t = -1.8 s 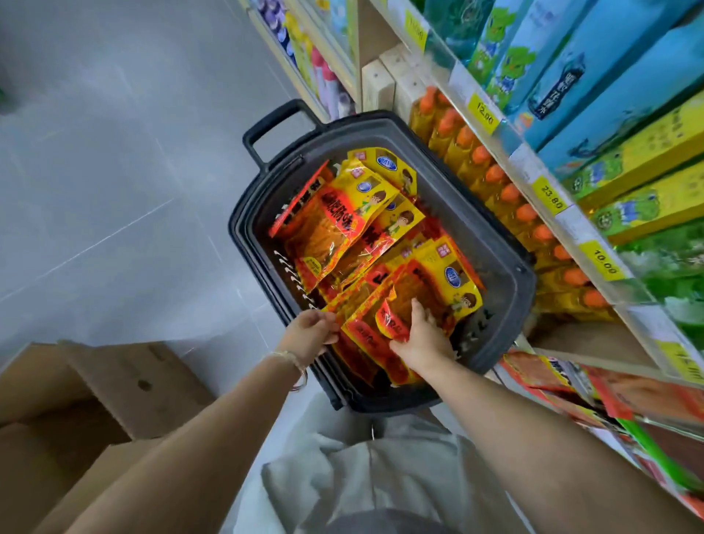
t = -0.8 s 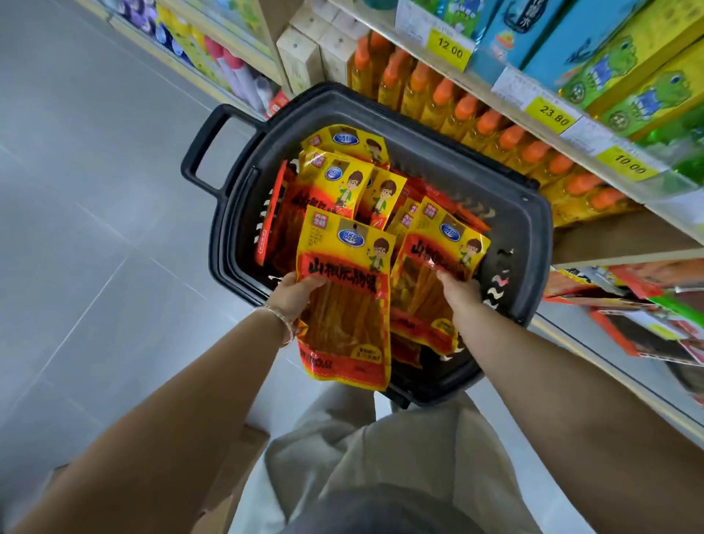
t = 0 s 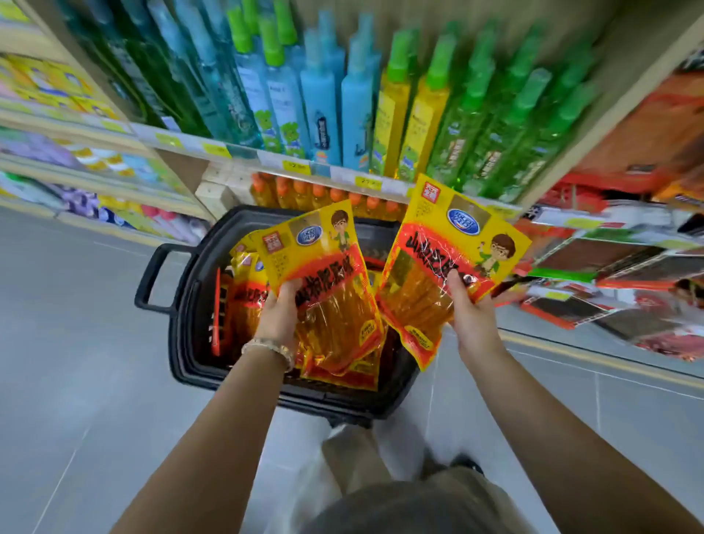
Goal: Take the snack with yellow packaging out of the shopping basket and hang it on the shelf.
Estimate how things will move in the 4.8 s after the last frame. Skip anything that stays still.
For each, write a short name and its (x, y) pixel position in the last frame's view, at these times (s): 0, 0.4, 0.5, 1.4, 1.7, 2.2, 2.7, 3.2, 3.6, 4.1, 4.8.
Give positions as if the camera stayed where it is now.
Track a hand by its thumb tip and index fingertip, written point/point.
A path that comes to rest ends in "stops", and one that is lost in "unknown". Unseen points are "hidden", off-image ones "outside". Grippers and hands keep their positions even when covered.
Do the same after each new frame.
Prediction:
yellow snack packet: (322, 286) (634, 329) outside outside hidden hidden hidden hidden hidden hidden hidden
yellow snack packet: (442, 268) outside outside hidden hidden hidden hidden outside hidden hidden hidden
left hand: (301, 273)/(296, 276) (615, 294)/(614, 299) outside unknown
right hand: (450, 271)/(455, 260) outside outside unknown

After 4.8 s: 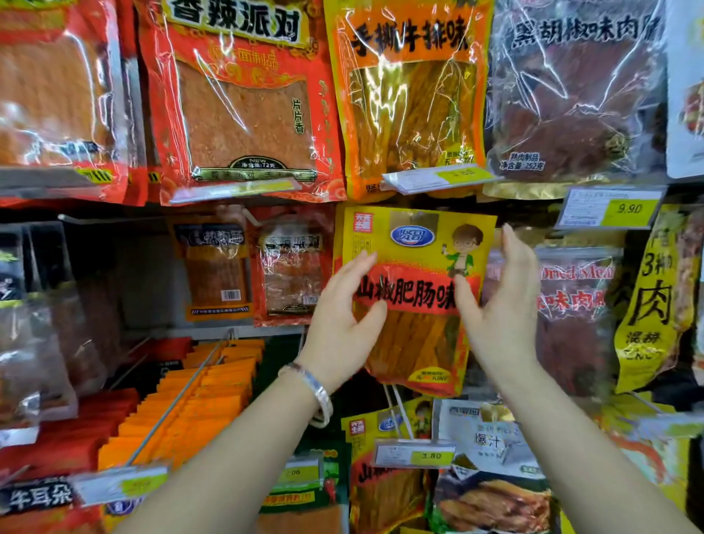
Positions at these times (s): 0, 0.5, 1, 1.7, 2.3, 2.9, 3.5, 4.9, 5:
yellow snack packet: (409, 297) (390, 281) (380, 266) hidden hidden hidden hidden hidden hidden
left hand: (383, 297)/(378, 247) (378, 316)/(368, 264) (362, 304)/(364, 285) outside unknown
right hand: (463, 272)/(498, 229) (405, 305)/(399, 271) (398, 293)/(387, 274) outside unknown

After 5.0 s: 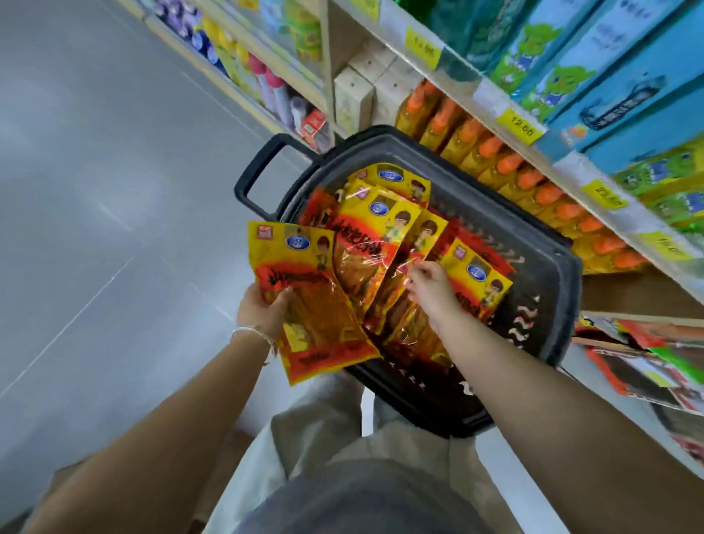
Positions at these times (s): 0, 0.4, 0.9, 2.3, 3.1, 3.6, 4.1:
yellow snack packet: (308, 301) (304, 300) (353, 279) hidden hidden hidden hidden
yellow snack packet: (366, 242) (365, 244) (483, 309) hidden hidden hidden hidden
left hand: (290, 287)/(282, 291) (288, 296)/(283, 291) (356, 246)/(354, 248) unknown
right hand: (409, 265)/(409, 265) (384, 244)/(389, 250) (503, 325)/(500, 319) unknown

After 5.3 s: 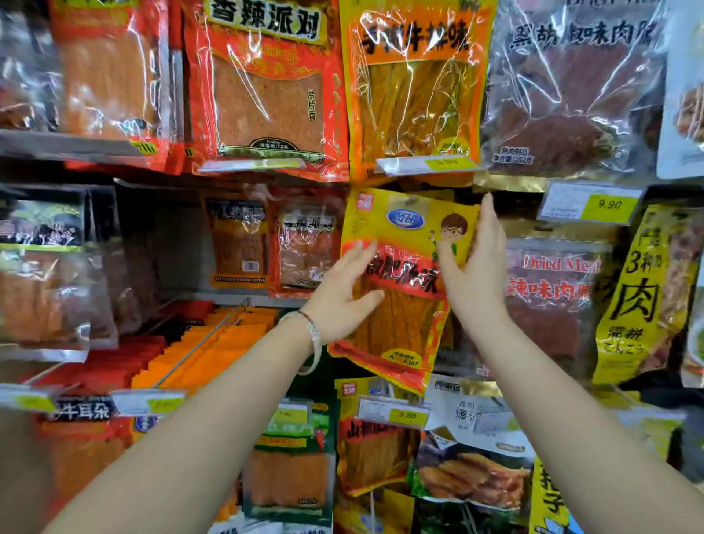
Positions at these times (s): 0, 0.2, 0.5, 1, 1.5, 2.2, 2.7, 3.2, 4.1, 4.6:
yellow snack packet: (403, 286) (401, 274) (395, 265) (385, 248) (381, 254) stops
left hand: (383, 287)/(376, 234) (375, 318)/(377, 264) (371, 315)/(380, 265) (370, 304)/(372, 276) (283, 526)/(294, 482) unknown
right hand: (443, 235)/(483, 197) (436, 292)/(454, 243) (411, 295)/(410, 258) (399, 289)/(400, 264) (351, 474)/(348, 456) outside outside outside outside outside

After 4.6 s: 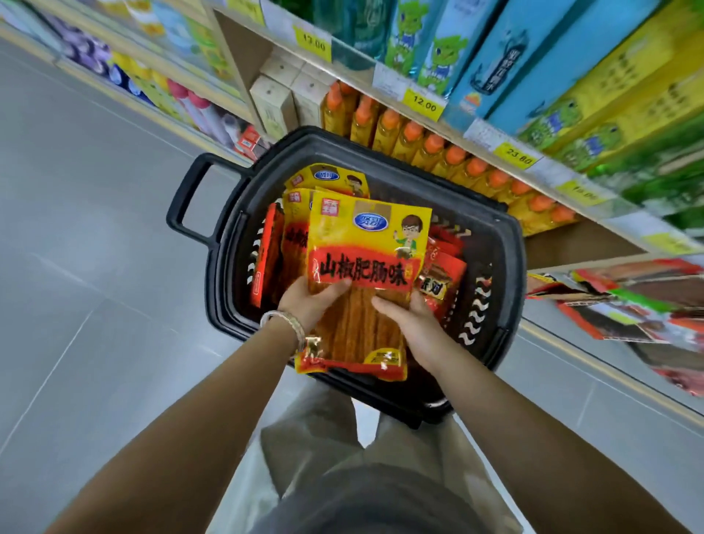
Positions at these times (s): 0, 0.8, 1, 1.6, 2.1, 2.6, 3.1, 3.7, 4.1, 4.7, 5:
yellow snack packet: (361, 283) (282, 296) (321, 281) outside outside hidden hidden hidden hidden hidden hidden
yellow snack packet: (362, 264) (380, 260) (421, 287) outside outside hidden hidden hidden hidden hidden hidden
left hand: (352, 279)/(338, 282) (254, 275)/(254, 293) (293, 265)/(286, 269) outside outside unknown
right hand: (373, 294)/(383, 283) (391, 270)/(394, 276) (437, 312)/(429, 317) outside unknown

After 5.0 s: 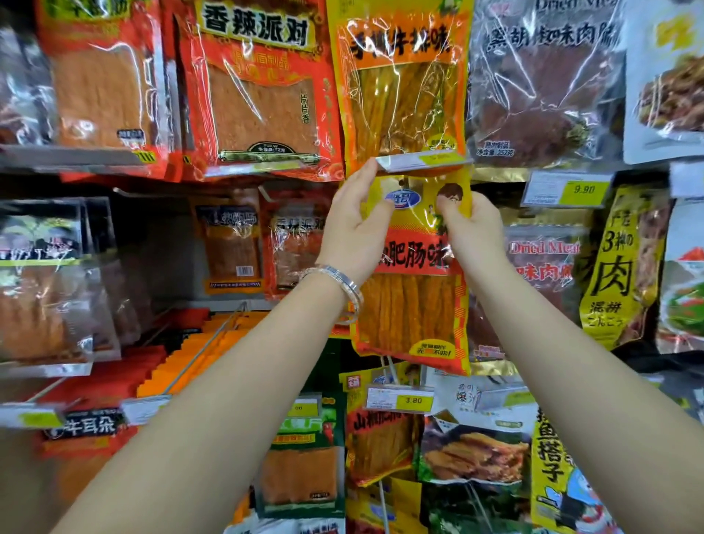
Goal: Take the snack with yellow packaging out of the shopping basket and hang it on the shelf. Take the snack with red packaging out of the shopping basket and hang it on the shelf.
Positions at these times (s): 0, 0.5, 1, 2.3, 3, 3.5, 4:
yellow snack packet: (410, 270) (415, 274) (396, 268) (325, 330) hidden hidden hidden
left hand: (385, 195)/(371, 153) (380, 202)/(373, 156) (371, 252)/(361, 205) outside unknown
right hand: (440, 194)/(435, 208) (439, 206)/(439, 218) (430, 236)/(469, 203) outside outside outside outside

